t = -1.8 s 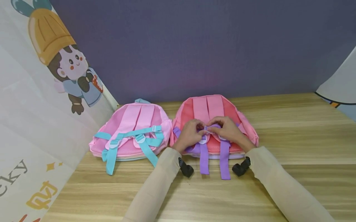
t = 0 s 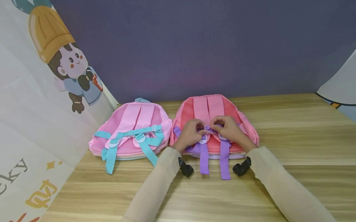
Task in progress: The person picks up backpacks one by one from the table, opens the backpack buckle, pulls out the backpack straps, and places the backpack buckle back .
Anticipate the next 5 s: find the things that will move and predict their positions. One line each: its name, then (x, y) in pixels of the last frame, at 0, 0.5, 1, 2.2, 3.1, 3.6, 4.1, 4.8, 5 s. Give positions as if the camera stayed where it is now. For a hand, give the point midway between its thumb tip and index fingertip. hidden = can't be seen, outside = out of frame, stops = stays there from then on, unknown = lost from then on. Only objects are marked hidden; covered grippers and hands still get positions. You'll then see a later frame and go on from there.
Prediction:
purple backpack strap with slider buckle: (209, 129) (209, 128) (211, 128) (219, 126) (221, 129) (215, 129) (214, 128) (212, 126) (212, 125)
right hand: (212, 127) (213, 125) (215, 121) (233, 111) (239, 126) (224, 122) (221, 122) (209, 127) (211, 127)

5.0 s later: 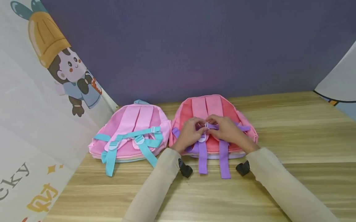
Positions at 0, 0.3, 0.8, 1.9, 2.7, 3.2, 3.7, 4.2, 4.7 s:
purple backpack strap with slider buckle: (210, 126) (211, 126) (213, 126) (217, 125) (219, 126) (221, 125) (224, 124) (227, 124) (228, 125)
right hand: (208, 127) (210, 128) (212, 128) (220, 127) (226, 126) (229, 126) (234, 124) (238, 123) (244, 123)

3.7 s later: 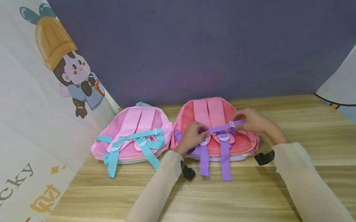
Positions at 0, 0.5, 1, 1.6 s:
right hand: (235, 126) (239, 125) (245, 125) (249, 126)

